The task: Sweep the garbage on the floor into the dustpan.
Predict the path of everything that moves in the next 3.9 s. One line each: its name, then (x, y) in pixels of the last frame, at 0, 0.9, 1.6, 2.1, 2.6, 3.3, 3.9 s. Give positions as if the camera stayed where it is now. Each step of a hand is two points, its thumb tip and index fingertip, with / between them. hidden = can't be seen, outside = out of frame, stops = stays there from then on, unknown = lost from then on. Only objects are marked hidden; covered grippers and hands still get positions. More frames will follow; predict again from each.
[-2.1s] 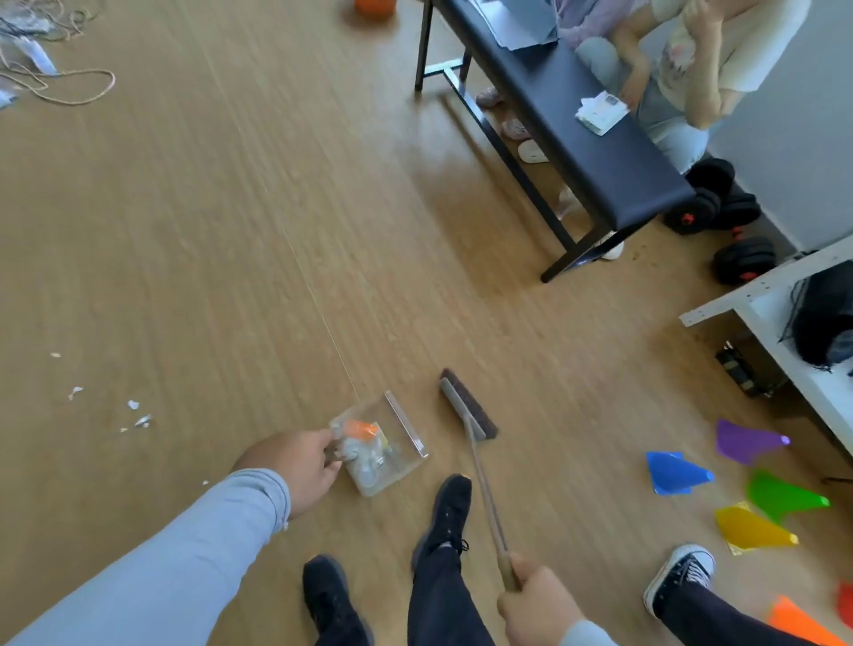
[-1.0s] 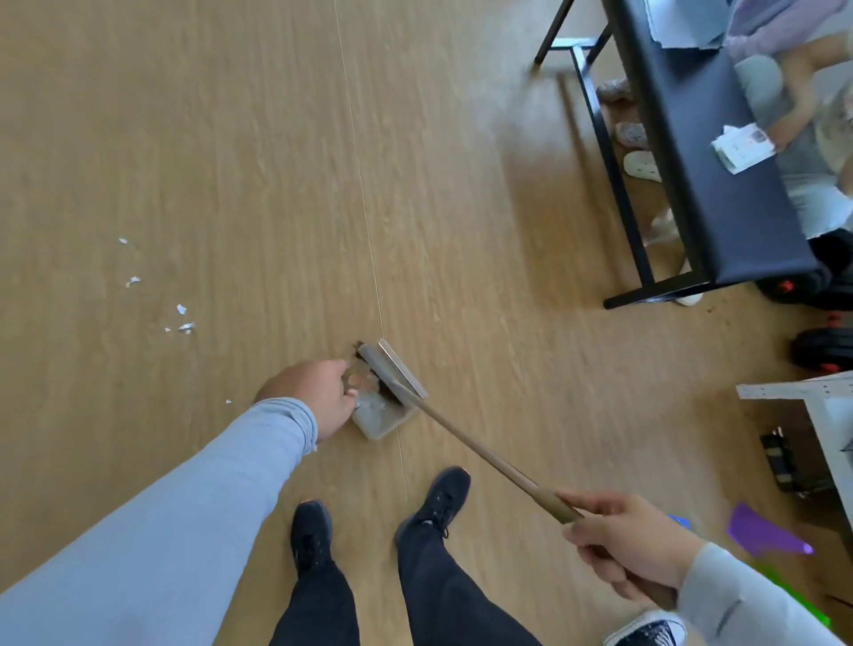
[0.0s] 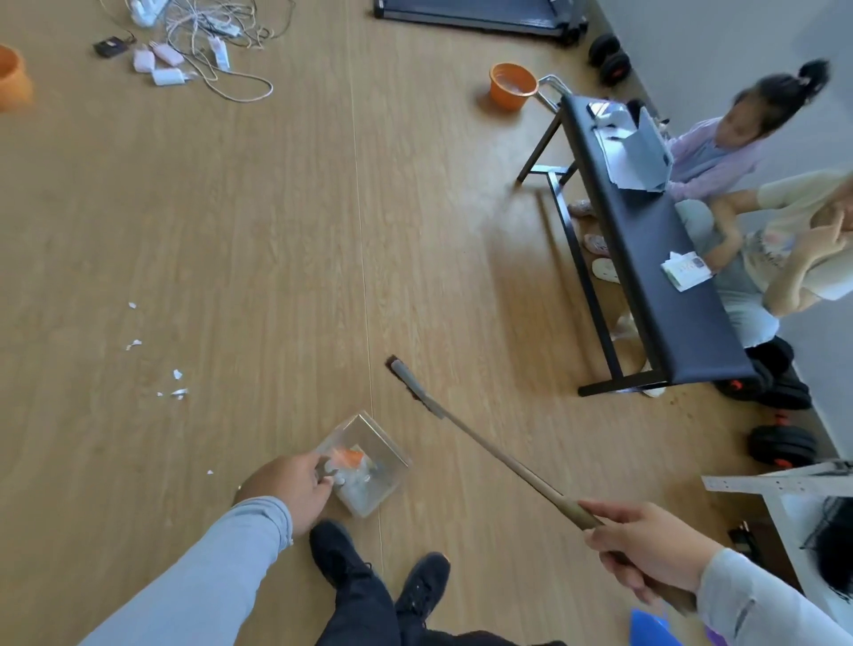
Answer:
clear long-handled dustpan: (363, 464) (432, 278) (424, 189) (416, 188) (432, 166) (387, 203) (332, 255)
long-handled broom: (507, 462) (561, 275) (472, 214) (521, 195) (520, 177) (465, 283) (407, 211)
left hand: (329, 472)/(329, 458) (372, 283)/(367, 285) (368, 206)/(360, 206) (361, 203)/(353, 200) (381, 188)/(366, 192) (326, 243)/(322, 237) (269, 317)/(260, 289)
right hand: (595, 549)/(576, 520) (545, 285)/(543, 280) (485, 256)/(479, 254) (554, 233)/(547, 224) (523, 206)/(517, 213) (511, 321)/(493, 311) (427, 238)/(423, 242)

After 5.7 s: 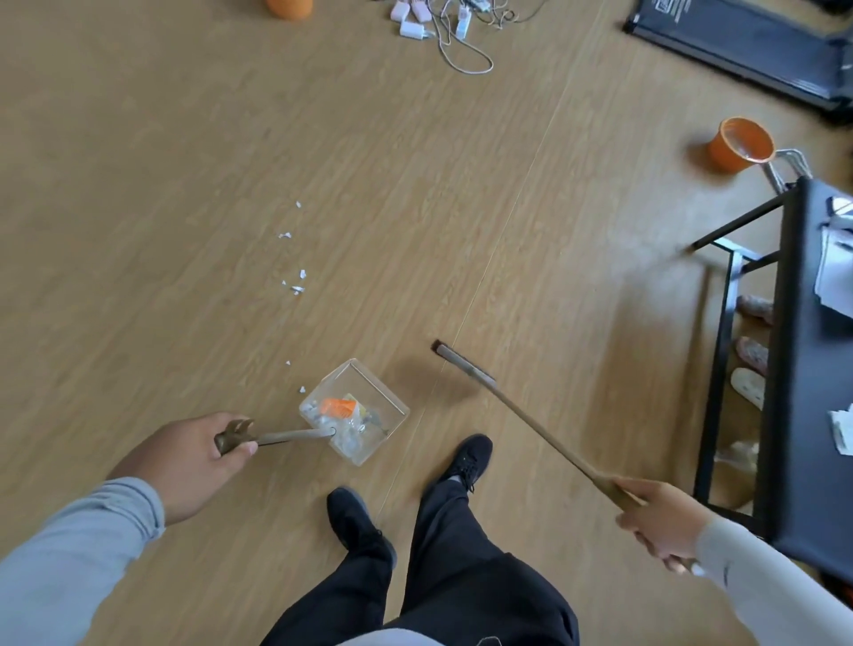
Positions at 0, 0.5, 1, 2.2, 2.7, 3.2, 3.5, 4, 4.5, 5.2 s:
clear long-handled dustpan: (355, 410) (317, 440) (255, 496) (104, 556) (115, 541) (98, 543) (87, 542) (103, 503) (96, 496) (103, 458)
long-handled broom: hidden (449, 459) (483, 429) (296, 519) (232, 561) (214, 573) (231, 518) (194, 514) (211, 498) (208, 418)
left hand: (250, 442)/(250, 427) (196, 479)/(197, 453) (65, 587)/(64, 568) (45, 557)/(28, 564) (69, 547)/(84, 531) (64, 545)/(71, 533) (26, 540)/(36, 519) (64, 486)/(60, 481) (57, 483)/(63, 465) (72, 431)/(60, 433)

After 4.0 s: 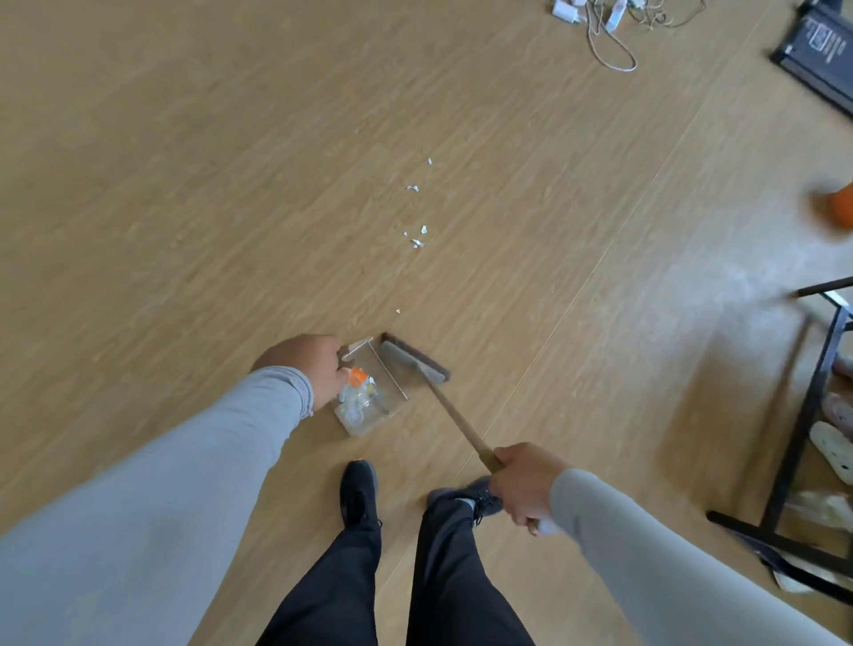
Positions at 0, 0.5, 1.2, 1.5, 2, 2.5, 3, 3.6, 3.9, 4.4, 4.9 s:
clear long-handled dustpan: (368, 388) (363, 380) (373, 347) (370, 343) (368, 346) (364, 346) (365, 349) (363, 351) (375, 346) (455, 243) (456, 179)
long-handled broom: (456, 417) (471, 407) (465, 334) (483, 359) (471, 368) (473, 317) (502, 367) (485, 372) (545, 347) (623, 244) (591, 221)
left hand: (343, 363)/(331, 358) (339, 359)/(332, 344) (351, 316)/(340, 315) (347, 309)/(339, 295) (344, 314)/(336, 303) (345, 320)/(339, 309) (346, 319)/(338, 302) (348, 324)/(342, 306) (336, 337)/(328, 339) (370, 236)/(350, 238) (373, 177)/(361, 177)
right hand: (504, 488)/(496, 487) (521, 466)/(513, 460) (488, 395)/(485, 396) (576, 413)/(553, 396) (553, 416)/(531, 403) (512, 374)/(506, 375) (592, 428)/(572, 401) (576, 430)/(558, 414) (607, 422)/(596, 416) (681, 321)/(663, 319) (651, 274)/(636, 283)

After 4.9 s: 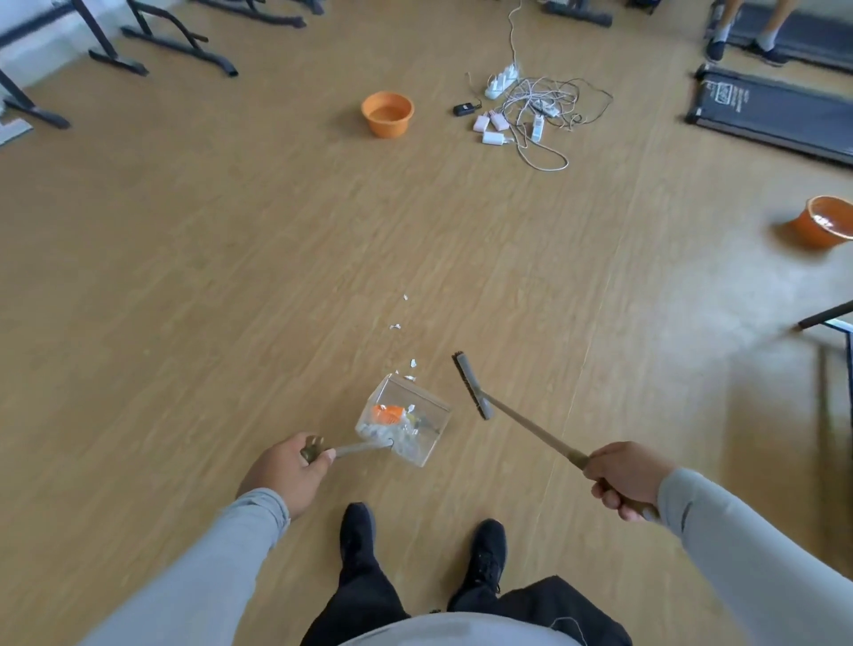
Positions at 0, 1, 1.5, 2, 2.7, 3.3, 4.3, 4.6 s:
clear long-handled dustpan: (404, 418) (397, 381) (360, 385) (342, 365) (337, 364) (337, 366) stops
long-handled broom: (533, 428) (499, 413) (473, 374) (431, 359) (440, 360) (409, 359) (407, 356) (411, 376)
white paper scraps: (409, 372) (409, 372) (409, 372) (409, 372) (343, 343) (336, 358) (342, 362) hidden
left hand: (328, 448)/(320, 442) (288, 485)/(297, 470) (296, 399)/(299, 390) (318, 366)/(311, 369) (321, 353)/(314, 355) (318, 354)/(311, 354) stops
right hand: (598, 482)/(590, 486) (543, 465)/(543, 455) (514, 421)/(513, 423) (472, 387)/(463, 393) (492, 384)/(483, 378) (469, 375)/(455, 372) (446, 385)/(440, 392) (471, 393)/(461, 390)

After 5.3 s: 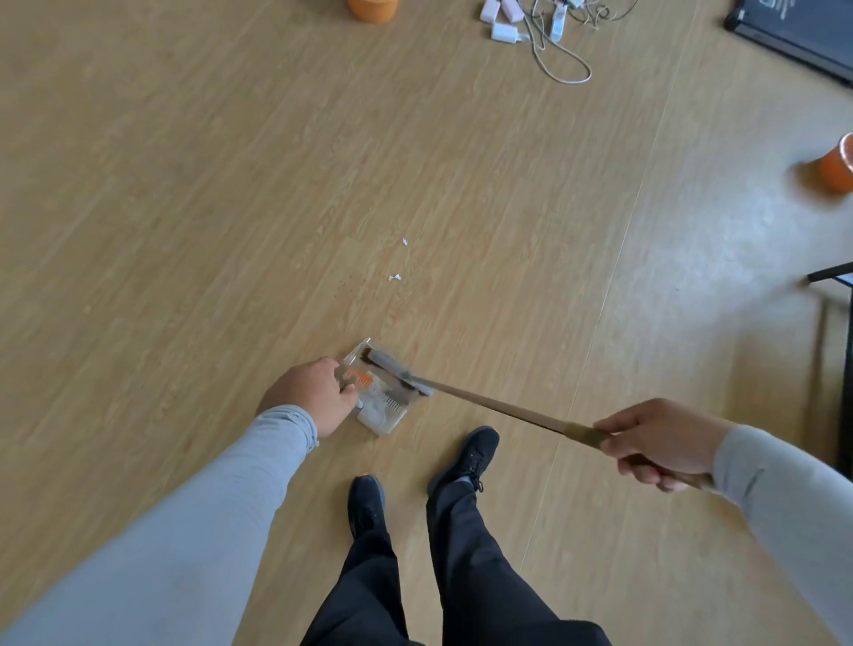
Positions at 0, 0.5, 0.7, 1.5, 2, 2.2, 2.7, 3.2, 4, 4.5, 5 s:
clear long-handled dustpan: (381, 390) (408, 331) (403, 292) (344, 240) (339, 229) (332, 228) (325, 232) (318, 233) (319, 237) (318, 233) (348, 196)
long-handled broom: (509, 410) (600, 296) (575, 267) (480, 229) (438, 241) (454, 238) (418, 239) (439, 246) (483, 243) (454, 226) (466, 166)
left hand: (348, 380)/(333, 371) (328, 343)/(316, 343) (325, 304)/(311, 298) (303, 234)/(295, 231) (305, 220)/(296, 216) (304, 219)/(297, 209) (301, 222)/(295, 219) (302, 224)/(298, 230) (302, 224)/(295, 227) (299, 227)/(293, 231) (315, 190)/(306, 193)
right hand: (615, 454)/(595, 441) (664, 353)/(655, 363) (640, 324)/(628, 332) (513, 273)/(510, 280) (485, 297)/(484, 301) (542, 256)/(520, 253) (494, 258)/(472, 258) (517, 263)/(499, 259) (572, 253)/(551, 242) (501, 256)/(493, 257) (502, 210)/(488, 215)

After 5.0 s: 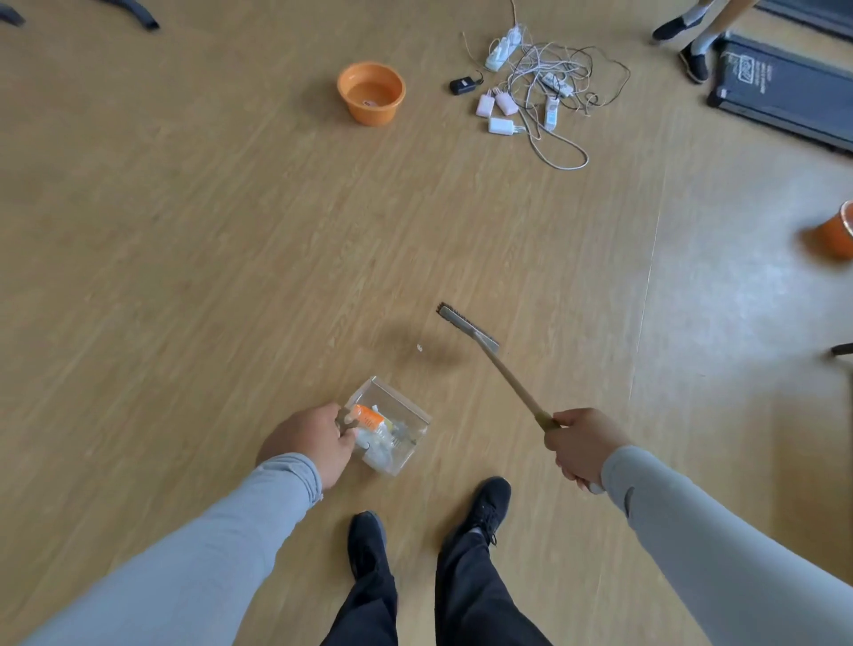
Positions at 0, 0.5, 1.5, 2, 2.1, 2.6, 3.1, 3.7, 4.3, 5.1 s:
clear long-handled dustpan: (386, 425) (411, 381) (415, 386) (412, 379) (415, 377) (412, 376) (413, 379) (400, 384) (399, 434) (490, 387)
long-handled broom: (513, 382) (494, 355) (519, 405) (498, 326) (479, 322) (538, 383) (506, 394) (541, 410) (597, 470) (720, 463)
left hand: (350, 423)/(341, 429) (386, 371)/(373, 368) (384, 368)/(364, 355) (386, 367)/(370, 362) (387, 364)/(371, 361) (385, 357)/(366, 354) (385, 356)/(365, 347) (373, 373)/(353, 361) (330, 436)/(323, 436) (411, 379)/(399, 383)
right hand: (562, 445)/(544, 441) (540, 407)/(529, 411) (604, 439)/(581, 430) (549, 373)/(531, 375) (527, 364)/(515, 370) (632, 411)/(609, 397) (576, 415)/(557, 412) (642, 450)/(621, 442) (658, 582)/(653, 587) (757, 533)/(769, 550)

